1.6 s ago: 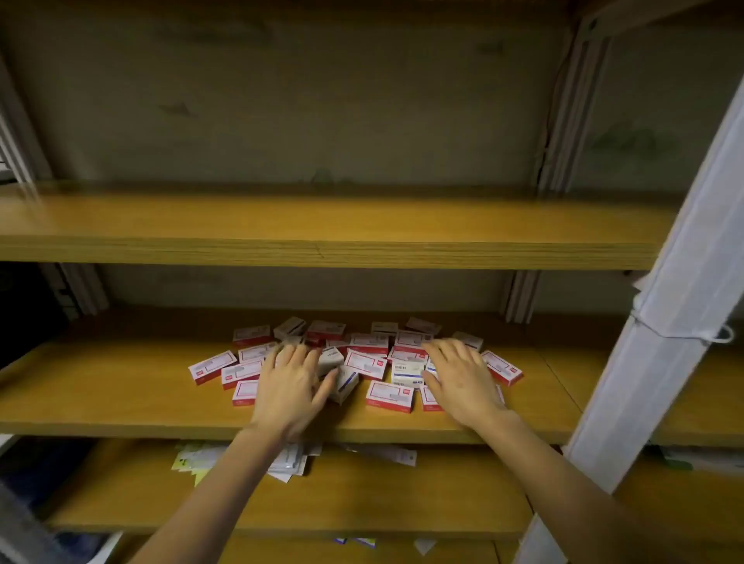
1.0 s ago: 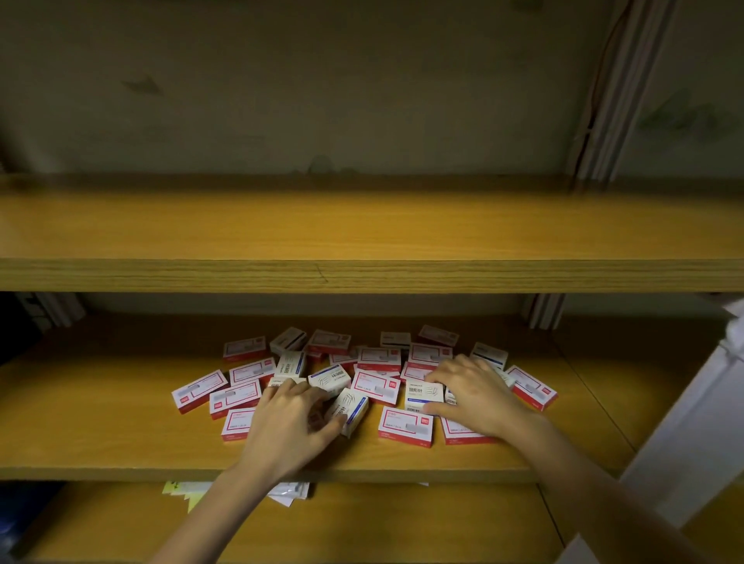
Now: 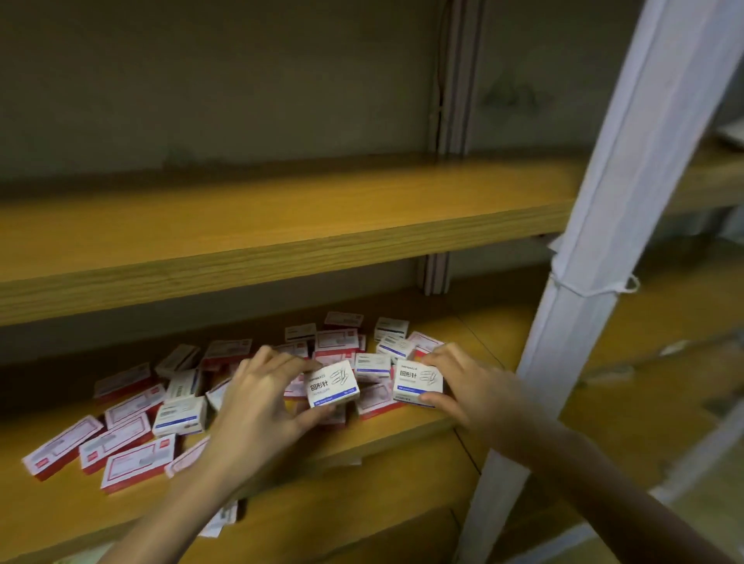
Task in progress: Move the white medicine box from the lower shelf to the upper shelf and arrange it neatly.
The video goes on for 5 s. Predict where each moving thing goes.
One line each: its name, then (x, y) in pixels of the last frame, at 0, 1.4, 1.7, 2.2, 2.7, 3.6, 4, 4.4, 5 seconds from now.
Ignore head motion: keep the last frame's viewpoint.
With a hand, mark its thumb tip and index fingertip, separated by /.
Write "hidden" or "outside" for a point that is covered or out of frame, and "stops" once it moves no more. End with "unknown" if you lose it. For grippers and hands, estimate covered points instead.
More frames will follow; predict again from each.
white box with blue stripe: (332, 384) (666, 335) (621, 323) (619, 326) hidden hidden hidden hidden hidden
white box with blue stripe: (417, 383) outside (686, 310) (642, 318) stops
red and white box: (188, 457) (188, 457) (188, 457) (188, 457) (188, 457) (188, 457) (188, 457) (188, 457) (224, 448)
red and white box: (332, 415) (332, 415) (332, 415) (332, 415) (332, 415) (332, 415) (332, 415) (332, 415) (329, 396)
left hand: (336, 407)/(319, 363) (684, 351)/(664, 320) (638, 328)/(618, 303) (635, 326)/(605, 298) (675, 376)/(662, 368) outside outside (214, 489)/(195, 471) (220, 457)/(205, 419)
right hand: (412, 390)/(411, 345) outside (707, 306)/(681, 285) (664, 314)/(635, 296) (697, 330)/(662, 317) (538, 534)/(490, 503) (374, 459)/(346, 428) (324, 433)/(319, 382) (311, 409)/(320, 362)

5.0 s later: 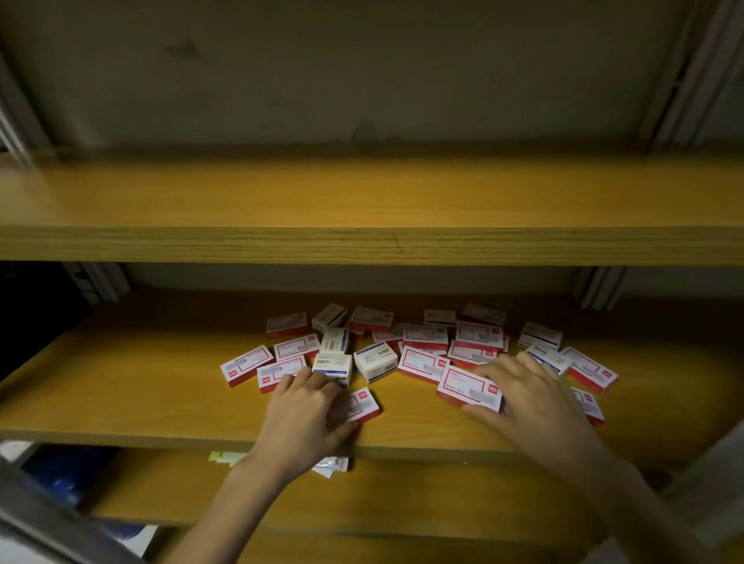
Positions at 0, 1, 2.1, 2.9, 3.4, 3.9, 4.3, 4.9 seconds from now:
red and white box: (360, 406) (592, 450) outside outside outside hidden hidden hidden
red and white box: (470, 390) outside outside outside outside outside stops
left hand: (363, 415)/(351, 375) (587, 495)/(587, 435) outside outside outside outside outside outside
right hand: (454, 397)/(465, 353) outside outside outside outside outside outside outside

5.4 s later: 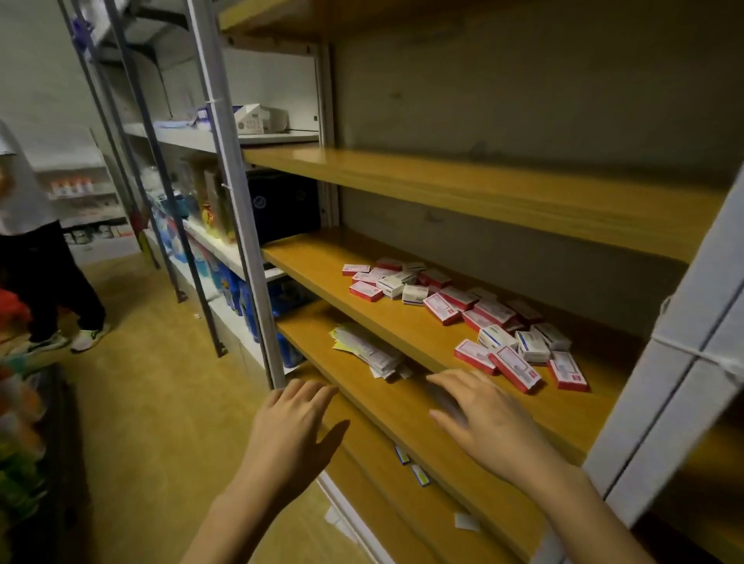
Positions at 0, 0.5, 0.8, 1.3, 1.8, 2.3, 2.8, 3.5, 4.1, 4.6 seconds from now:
red and white box: (475, 356) (475, 356) (475, 356) (479, 352) (464, 338) (548, 421) outside hidden hidden hidden
red and white box: (515, 369) (515, 369) (515, 369) (522, 365) (525, 388) outside hidden hidden hidden hidden
left hand: (353, 422)/(344, 383) (414, 335)/(418, 316) (443, 333)/(451, 317) (469, 345)/(485, 322) (443, 335)/(458, 314) (506, 410)/(542, 389) outside unknown
right hand: (425, 402)/(418, 361) (482, 345)/(498, 316) (501, 368)/(533, 336) (506, 357)/(542, 341) (498, 381)/(543, 364) outside unknown

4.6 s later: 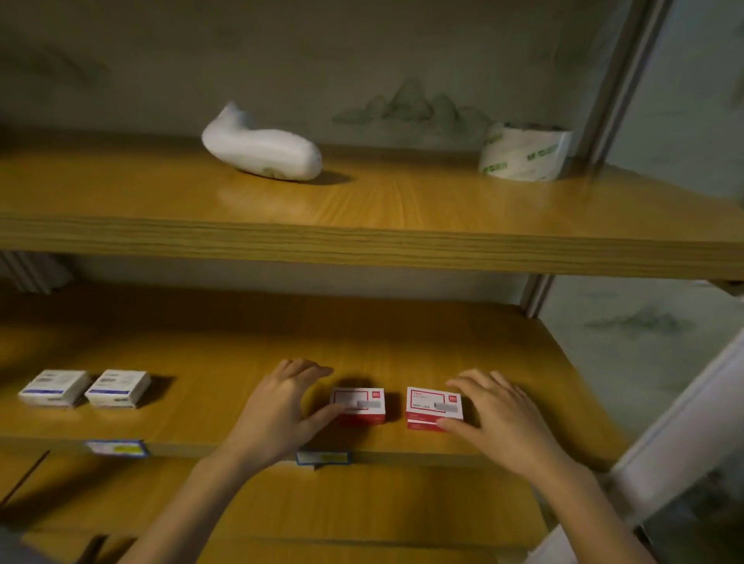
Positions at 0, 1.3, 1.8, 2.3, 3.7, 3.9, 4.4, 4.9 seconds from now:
left hand: (347, 402)/(337, 363) outside unknown
right hand: (433, 415)/(437, 370) outside outside outside outside outside outside outside

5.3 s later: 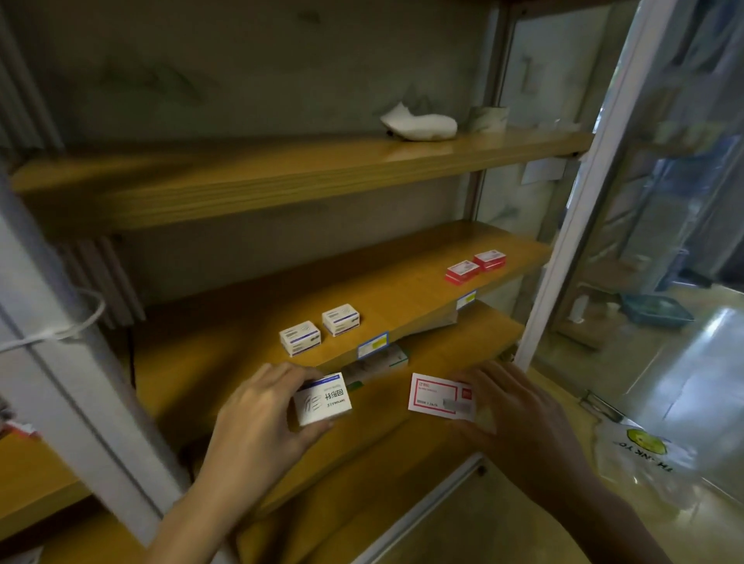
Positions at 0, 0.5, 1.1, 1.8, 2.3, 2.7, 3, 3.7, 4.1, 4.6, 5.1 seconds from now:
white box with blue stripe: (322, 399) (306, 317) stops
red and white box: (442, 397) (415, 310) (460, 273) (484, 252) stops
left hand: (338, 425)/(328, 372) (321, 323)/(306, 295) (390, 270)/(364, 246) (462, 260)/(433, 249) (459, 286)/(428, 279) (441, 406)/(404, 416) outside unknown
right hand: (449, 446)/(453, 391) (418, 320)/(413, 290) (467, 278)/(458, 253) (498, 251)/(485, 238) (487, 251)/(468, 240) (457, 328)/(425, 319) (382, 479)/(331, 470) outside outside outside outside

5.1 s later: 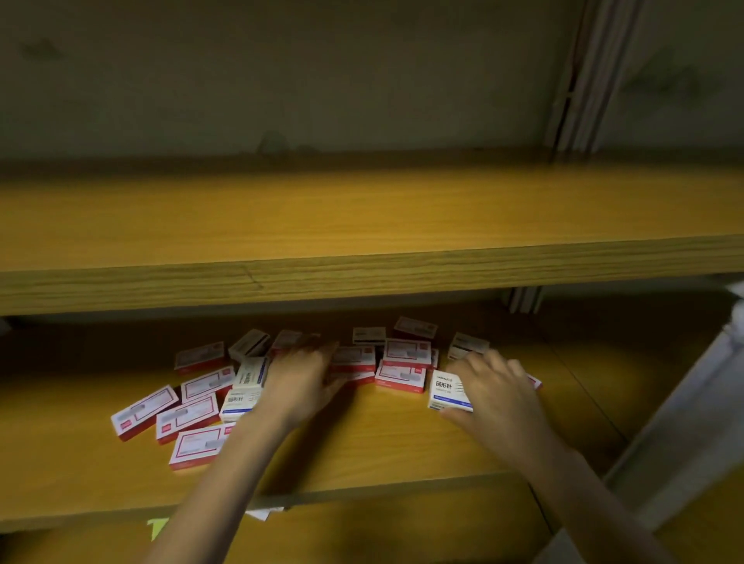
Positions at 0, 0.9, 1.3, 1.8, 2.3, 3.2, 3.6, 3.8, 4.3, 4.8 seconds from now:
red and white box: (352, 358) (420, 403) (647, 504) outside outside outside outside outside outside outside
white box with blue stripe: (451, 392) (551, 453) outside outside outside outside outside (734, 375) stops
left hand: (351, 367)/(342, 329) (415, 432)/(407, 386) (671, 557)/(630, 477) outside outside outside outside outside outside outside
right hand: (427, 400)/(438, 353) (528, 489)/(553, 424) outside outside outside outside outside outside outside outside

